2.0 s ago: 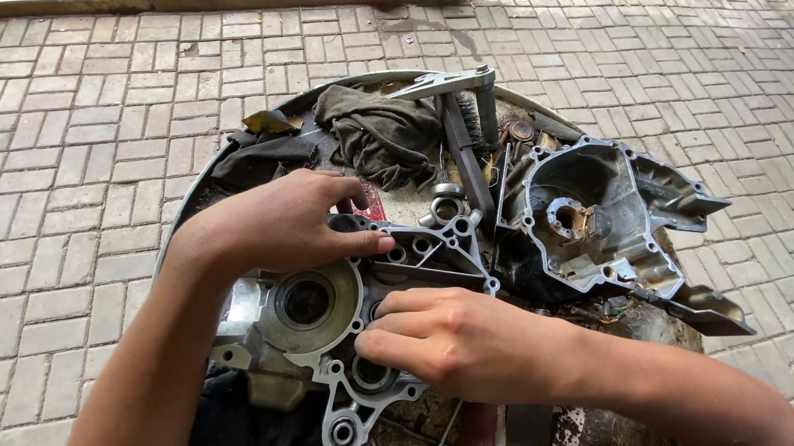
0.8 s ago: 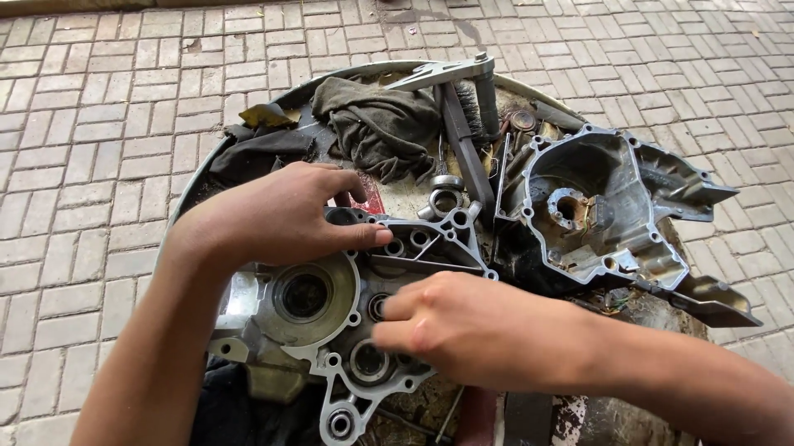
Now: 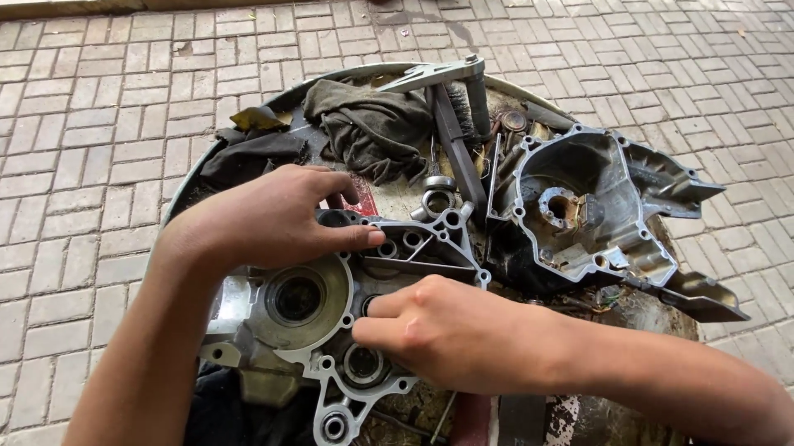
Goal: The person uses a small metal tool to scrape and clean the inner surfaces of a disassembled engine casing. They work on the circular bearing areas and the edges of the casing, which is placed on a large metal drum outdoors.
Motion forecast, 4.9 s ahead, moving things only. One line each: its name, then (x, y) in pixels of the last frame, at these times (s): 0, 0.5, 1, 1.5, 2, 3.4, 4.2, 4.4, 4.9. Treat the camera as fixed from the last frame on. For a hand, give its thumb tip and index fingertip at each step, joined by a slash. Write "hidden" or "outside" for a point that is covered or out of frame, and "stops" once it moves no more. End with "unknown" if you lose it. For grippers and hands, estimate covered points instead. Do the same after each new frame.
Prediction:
right hand: (408, 336)/(402, 349) (407, 334)/(426, 336) (389, 342)/(418, 334) (369, 325)/(390, 326) (367, 310)/(390, 312) (362, 326)/(398, 331) (367, 334)/(391, 334) (365, 336)/(392, 334) (371, 303)/(383, 303)

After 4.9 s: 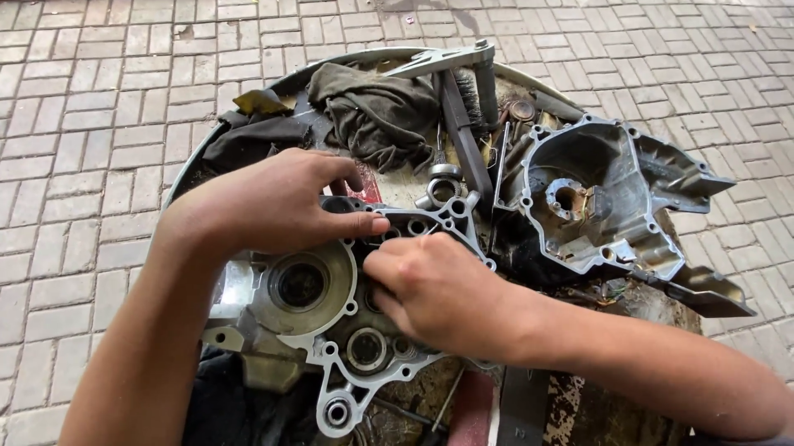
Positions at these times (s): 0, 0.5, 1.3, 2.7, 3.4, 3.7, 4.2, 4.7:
small metal scraping tool: hidden hidden hidden (450, 273) (458, 238) hidden hidden hidden
left hand: (389, 230)/(370, 205) (387, 231)/(364, 210) (384, 230)/(363, 203) (384, 217)/(372, 169) (467, 271)/(463, 263) (397, 270)/(404, 276) (363, 282)/(369, 259) (382, 286)/(376, 301)
right hand: (376, 291)/(389, 291) (379, 289)/(397, 292) (395, 291)/(388, 302) (468, 281)/(449, 260) (487, 279)/(476, 230) (452, 294)/(438, 234) (458, 287)/(440, 262) (461, 288)/(443, 263)

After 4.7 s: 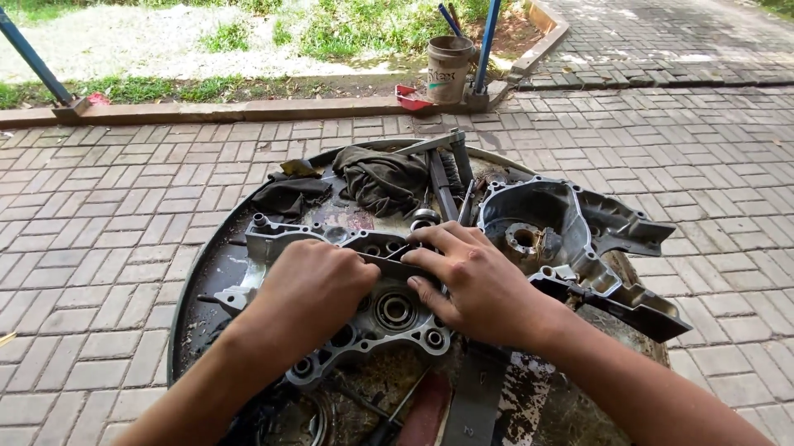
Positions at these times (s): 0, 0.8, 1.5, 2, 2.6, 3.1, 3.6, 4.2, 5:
left hand: (354, 277)/(350, 294) (363, 281)/(364, 295) (341, 264)/(349, 282) (385, 273)/(387, 280) (358, 270)/(358, 297) (369, 278)/(368, 292) (370, 288)/(369, 290) (356, 279)/(366, 296) (375, 301)/(368, 307)
right hand: (413, 281)/(402, 264) (413, 283)/(399, 265) (435, 279)/(405, 260) (430, 281)/(413, 266) (427, 281)/(404, 261) (423, 278)/(402, 258) stops

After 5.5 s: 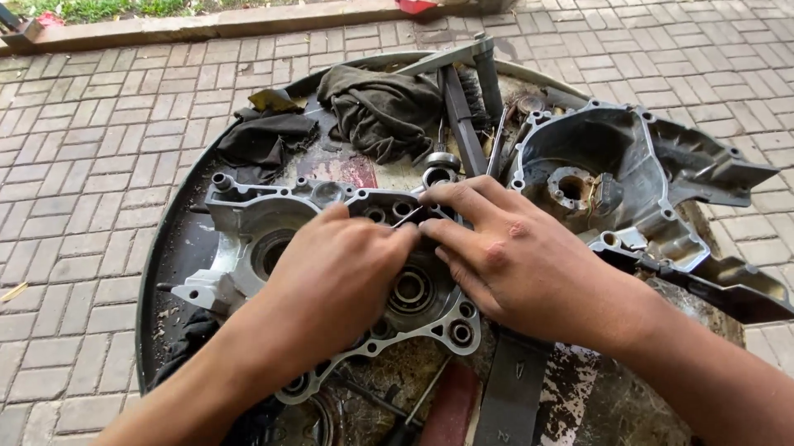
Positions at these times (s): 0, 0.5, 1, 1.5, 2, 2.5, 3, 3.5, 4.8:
left hand: (375, 253)/(394, 269) (387, 280)/(372, 296) (377, 246)/(380, 256) (388, 271)/(386, 277) (374, 256)/(389, 259) (372, 265)/(361, 281) (388, 254)/(394, 273) (365, 244)/(383, 268) (353, 252)/(363, 269)

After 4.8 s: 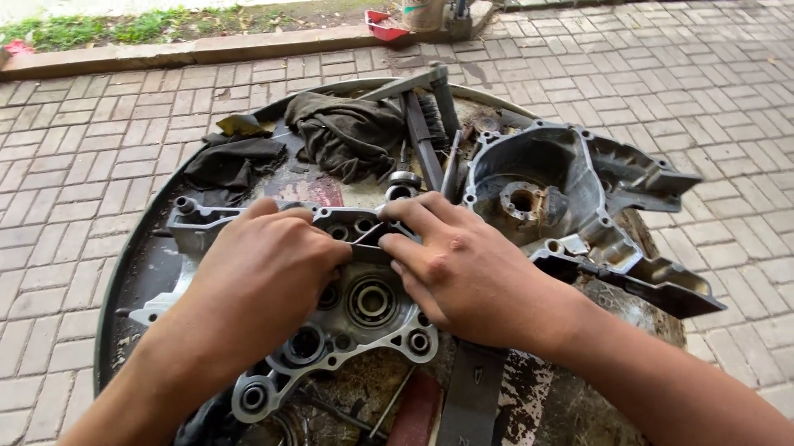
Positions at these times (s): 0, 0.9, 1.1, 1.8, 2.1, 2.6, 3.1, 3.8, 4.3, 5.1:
left hand: (314, 270)/(325, 286) (360, 256)/(381, 270) (330, 267)/(330, 276) (337, 260)/(348, 277) (353, 252)/(352, 276) (325, 268)/(325, 288) (361, 271)/(368, 272) (324, 277)/(335, 296) (336, 283)/(348, 295) (348, 270)/(340, 283)
right hand: (393, 271)/(388, 248) (413, 264)/(374, 226) (419, 261)/(380, 221) (423, 267)/(381, 226) (420, 263)/(382, 223) (418, 267)/(380, 227) (415, 269)/(379, 227) (412, 271)/(382, 238) stops

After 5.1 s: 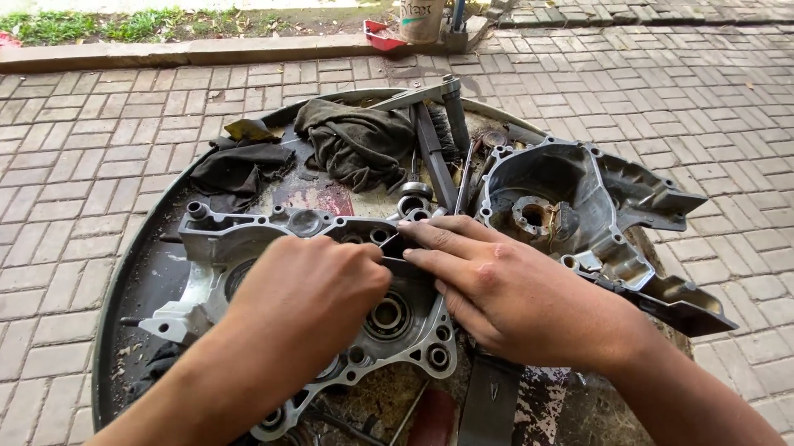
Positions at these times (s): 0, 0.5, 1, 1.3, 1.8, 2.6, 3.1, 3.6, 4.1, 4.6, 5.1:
left hand: (361, 282)/(353, 295) (362, 292)/(367, 302) (412, 301)/(407, 314) (391, 287)/(386, 287) (392, 272)/(384, 296) (402, 300)/(394, 324) (402, 293)/(385, 312) (418, 311)/(396, 324) (411, 293)/(399, 308) (401, 314)/(400, 325) (394, 294)/(393, 310)
right hand: (437, 290)/(402, 252) (449, 286)/(401, 248) (455, 276)/(401, 214) (457, 277)/(402, 221) (446, 276)/(399, 222) (449, 272)/(398, 223) (449, 275)/(398, 224) stops

